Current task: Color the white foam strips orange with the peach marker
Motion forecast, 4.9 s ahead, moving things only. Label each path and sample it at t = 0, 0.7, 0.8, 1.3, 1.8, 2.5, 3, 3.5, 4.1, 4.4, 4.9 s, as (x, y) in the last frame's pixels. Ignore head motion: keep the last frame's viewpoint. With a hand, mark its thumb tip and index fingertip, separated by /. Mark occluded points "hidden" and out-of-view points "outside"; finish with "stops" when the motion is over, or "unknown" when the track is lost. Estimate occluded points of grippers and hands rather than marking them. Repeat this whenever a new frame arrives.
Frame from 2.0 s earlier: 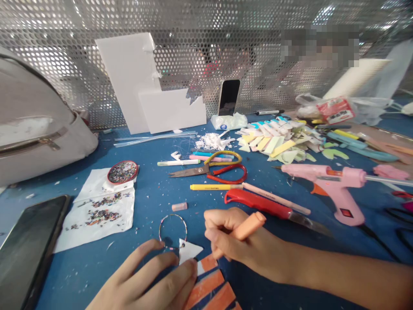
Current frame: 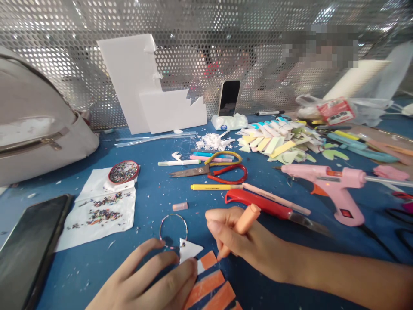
peach marker: (241, 227) (240, 227) (241, 228) (242, 227) (250, 221) (250, 232) (244, 240) (234, 232) (229, 237) stops
left hand: (176, 290)/(194, 273) (175, 288)/(193, 273) (176, 292)/(194, 272) (178, 299)/(196, 276) outside/(200, 278) (167, 304)/(199, 279) (149, 287)/(186, 267) (159, 289)/(190, 262) (165, 292)/(190, 260) (162, 292)/(191, 261) (161, 291)/(191, 258)
right hand: (202, 228)/(230, 244) (202, 226)/(229, 242) (202, 226)/(230, 242) (206, 220)/(229, 241) (216, 208)/(226, 232) (213, 217)/(217, 227) (208, 241)/(202, 236) (202, 215)/(218, 237) (198, 223)/(222, 236) stops

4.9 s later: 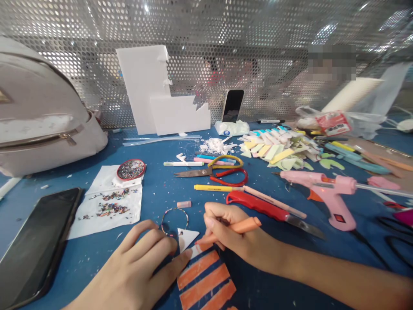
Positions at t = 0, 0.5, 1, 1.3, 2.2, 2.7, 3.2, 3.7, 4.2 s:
left hand: (169, 275)/(195, 251) (171, 274)/(195, 251) (169, 275)/(194, 252) (168, 274)/(191, 253) (169, 278)/(194, 252) (171, 278)/(195, 252) (170, 279)/(195, 250) (171, 286)/(195, 251) (178, 301)/(194, 253)

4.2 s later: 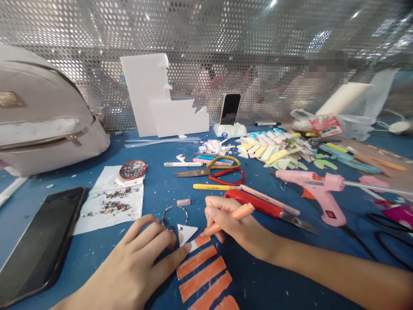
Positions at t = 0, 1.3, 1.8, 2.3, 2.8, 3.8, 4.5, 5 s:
peach marker: (228, 220) (225, 244) (213, 213) (215, 210) (219, 209) (235, 216) (242, 209) (247, 209)
left hand: (178, 287)/(193, 246) (175, 284)/(191, 246) (175, 280)/(192, 246) (178, 290)/(191, 247) (171, 271)/(193, 245) (170, 271)/(193, 244) (161, 253)/(186, 247) (169, 232)/(196, 222)
right hand: (202, 207)/(218, 231) (205, 201)/(219, 228) (207, 200)/(220, 228) (207, 199)/(221, 227) (209, 196)/(222, 227) (211, 194)/(225, 227) (228, 183)/(228, 213) (237, 183)/(232, 211)

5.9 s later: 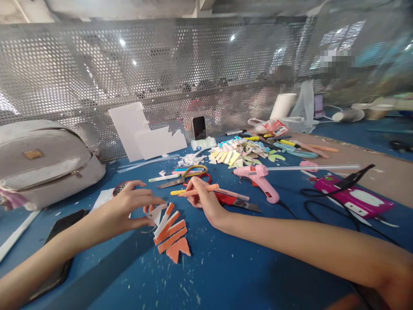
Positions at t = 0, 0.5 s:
left hand: (155, 220)/(168, 202) (180, 216)/(181, 196)

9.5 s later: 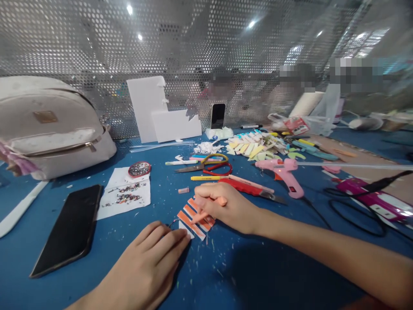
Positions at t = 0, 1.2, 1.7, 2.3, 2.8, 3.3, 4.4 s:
right hand: (191, 197)/(214, 215) (192, 197)/(217, 216) (191, 201)/(213, 211) (191, 201)/(210, 213) (193, 194)/(214, 213) (193, 190)/(212, 212) (194, 188)/(213, 208)

